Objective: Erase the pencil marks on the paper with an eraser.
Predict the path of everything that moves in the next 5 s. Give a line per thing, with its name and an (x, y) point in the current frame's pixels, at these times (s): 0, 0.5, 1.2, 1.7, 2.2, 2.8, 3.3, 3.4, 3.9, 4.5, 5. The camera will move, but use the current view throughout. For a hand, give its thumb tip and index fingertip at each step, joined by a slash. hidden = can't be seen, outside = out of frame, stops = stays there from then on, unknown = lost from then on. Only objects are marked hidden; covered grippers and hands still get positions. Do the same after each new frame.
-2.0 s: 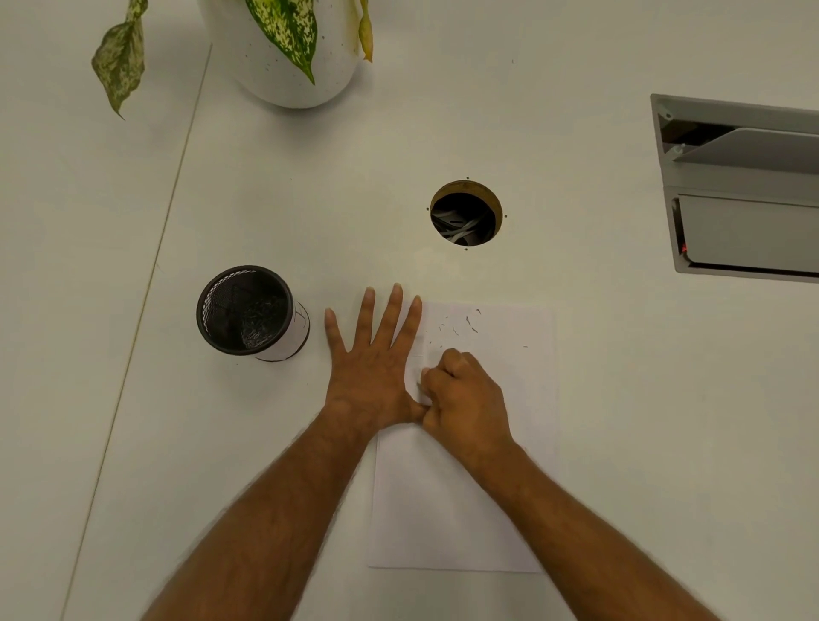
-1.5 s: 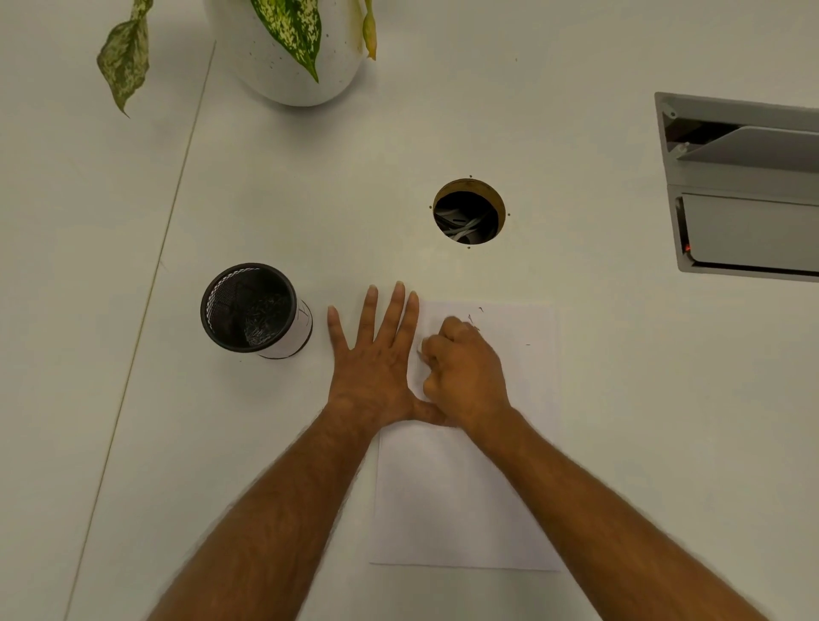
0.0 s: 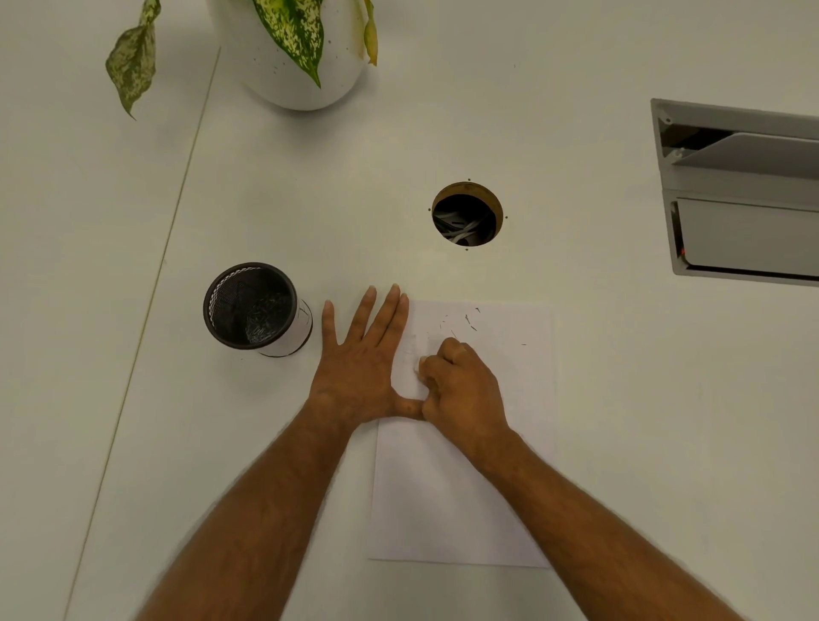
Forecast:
small white eraser: (418, 373) (410, 330) (410, 368) (406, 376) (410, 379) (415, 384) (418, 361) (426, 383) (449, 357) (524, 371) (554, 400)
left hand: (438, 402)/(399, 295) (440, 412)/(400, 296) (434, 403)/(399, 296) (431, 393)/(398, 295) (438, 406)/(400, 298) (434, 402)/(396, 294) (439, 407)/(398, 295) (439, 408)/(396, 294) (440, 413)/(395, 294) (441, 416)/(396, 293) (449, 414)/(391, 300)
right hand: (416, 388)/(429, 393) (417, 339)/(416, 336) (410, 374)/(418, 379) (411, 390)/(411, 386) (409, 359)/(408, 357) (412, 399)/(424, 396) (425, 378)/(429, 377) (433, 400)/(439, 403) (468, 373)/(463, 375) (529, 370)/(522, 358) (547, 408)/(553, 403)

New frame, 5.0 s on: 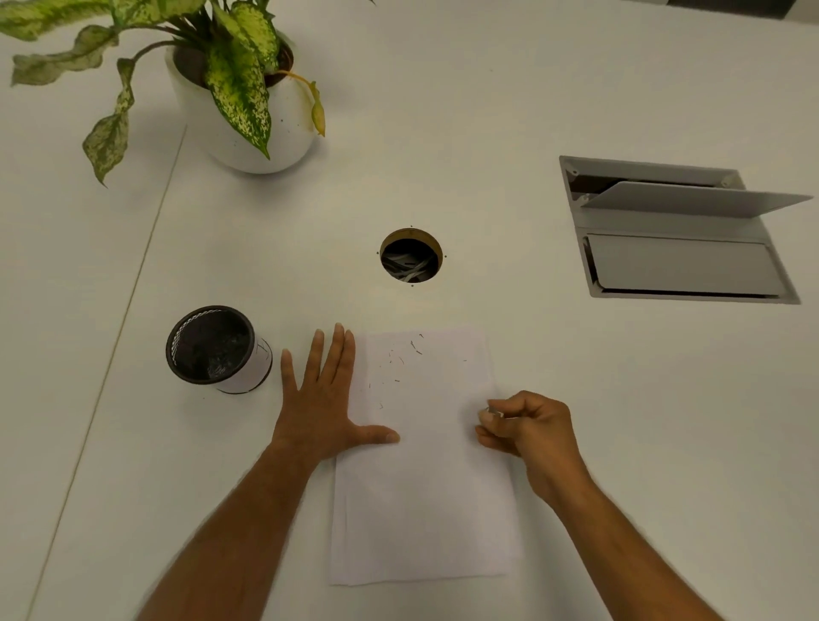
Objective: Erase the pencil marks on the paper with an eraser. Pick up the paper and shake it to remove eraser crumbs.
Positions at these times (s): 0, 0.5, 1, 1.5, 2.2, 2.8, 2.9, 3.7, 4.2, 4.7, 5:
small white eraser: (494, 412) (517, 412) (532, 433) stops
stack of white paper: (421, 451) (425, 453) (425, 455) (425, 455) (425, 461) (446, 499) (453, 506) outside outside outside outside
left hand: (400, 434)/(344, 333) (390, 450)/(341, 362) (378, 464)/(345, 382) (379, 467)/(347, 379) (388, 457)/(327, 371) (380, 484)/(372, 457) (380, 498)/(374, 475) outside outside outside outside
right hand: (485, 419)/(488, 413) (520, 413)/(518, 408) (529, 427)/(544, 434) (476, 452)/(509, 440) (480, 460)/(476, 446) (510, 510)/(506, 488) (518, 526)/(517, 501) outside outside outside outside

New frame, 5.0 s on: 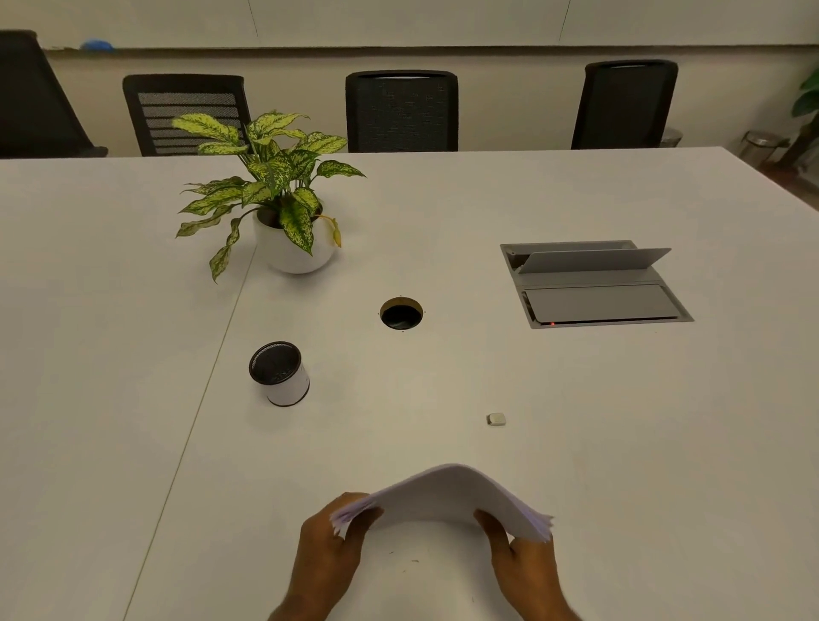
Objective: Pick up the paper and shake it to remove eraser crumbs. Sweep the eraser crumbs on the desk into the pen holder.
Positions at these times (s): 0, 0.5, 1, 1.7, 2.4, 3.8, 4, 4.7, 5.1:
stack of white paper: (443, 494) (437, 433) (421, 410) (414, 406) stops
black mesh pen holder: (279, 373) (279, 373) (279, 373) (279, 373) (279, 373) (302, 580) (297, 575) (318, 611) outside
left hand: (376, 505)/(384, 490) (370, 453)/(369, 442) (384, 404)/(374, 401) (381, 402)/(370, 402) (308, 393)/(257, 399) (329, 620)/(299, 541) (328, 616)/(294, 539) outside/(317, 564) outside
right hand: (482, 517)/(474, 516) (482, 456)/(479, 456) (455, 408)/(459, 402) (446, 406)/(456, 408) (428, 443)/(439, 429) outside/(387, 568) (366, 601)/(356, 506) outside/(409, 539) outside/(392, 601)

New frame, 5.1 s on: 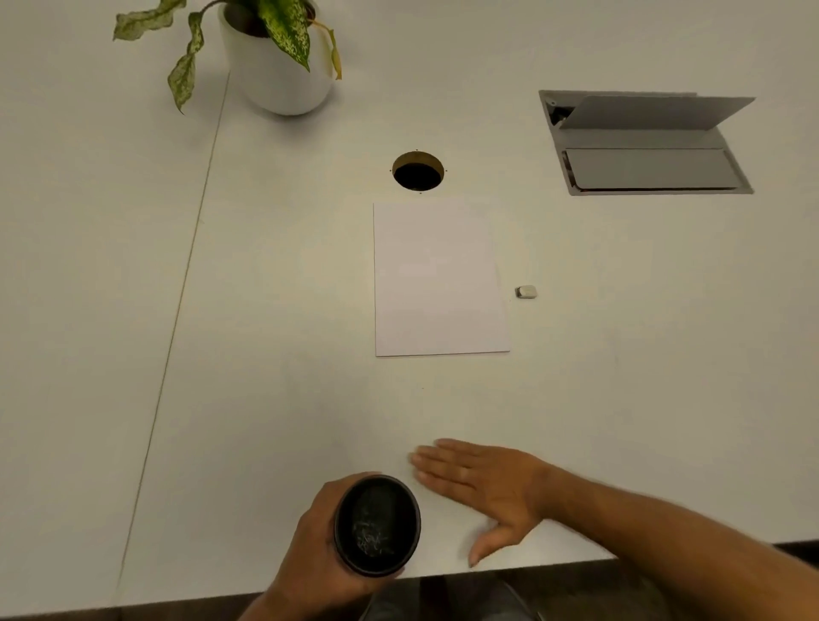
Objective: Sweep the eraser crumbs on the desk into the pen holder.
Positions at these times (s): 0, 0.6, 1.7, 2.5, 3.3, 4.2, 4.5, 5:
black mesh pen holder: (376, 525) (407, 619) (421, 579) (388, 589) (410, 594) (391, 591) (409, 591) (413, 590)
left hand: (406, 577)/(380, 478) outside/(412, 560) (440, 575)/(401, 550) (426, 610)/(413, 585) outside/(409, 562) outside/(386, 569) outside/(401, 566) outside/(405, 565)
right hand: (462, 544)/(421, 458) (486, 538)/(451, 456) (417, 592)/(411, 483) outside/(401, 576) outside/(407, 524) outside/(413, 520) (439, 608)/(423, 491) (415, 451)/(431, 369)

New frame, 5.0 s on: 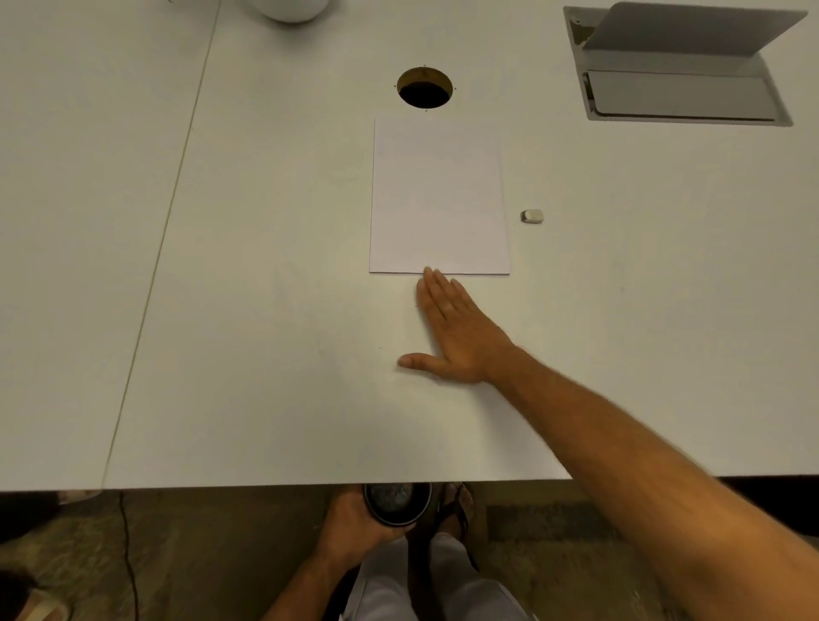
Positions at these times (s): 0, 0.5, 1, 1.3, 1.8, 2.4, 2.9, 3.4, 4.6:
black mesh pen holder: (397, 499) (384, 503) (389, 502) (386, 505) (383, 494) (376, 506) (388, 516) (400, 537) (302, 124)
left hand: (426, 534)/(390, 480) (408, 531)/(387, 480) (413, 534)/(386, 489) (410, 538)/(382, 480) (404, 518)/(390, 496) (415, 540)/(397, 497) (418, 561)/(391, 493) (455, 594)/(405, 489) (341, 143)/(285, 109)
right hand: (403, 359)/(425, 283) (450, 539)/(392, 455) (416, 537)/(372, 435) (412, 512)/(380, 415) (411, 607)/(369, 508) (419, 590)/(381, 494) (435, 589)/(405, 489) (478, 454)/(493, 362) (419, 177)/(457, 131)

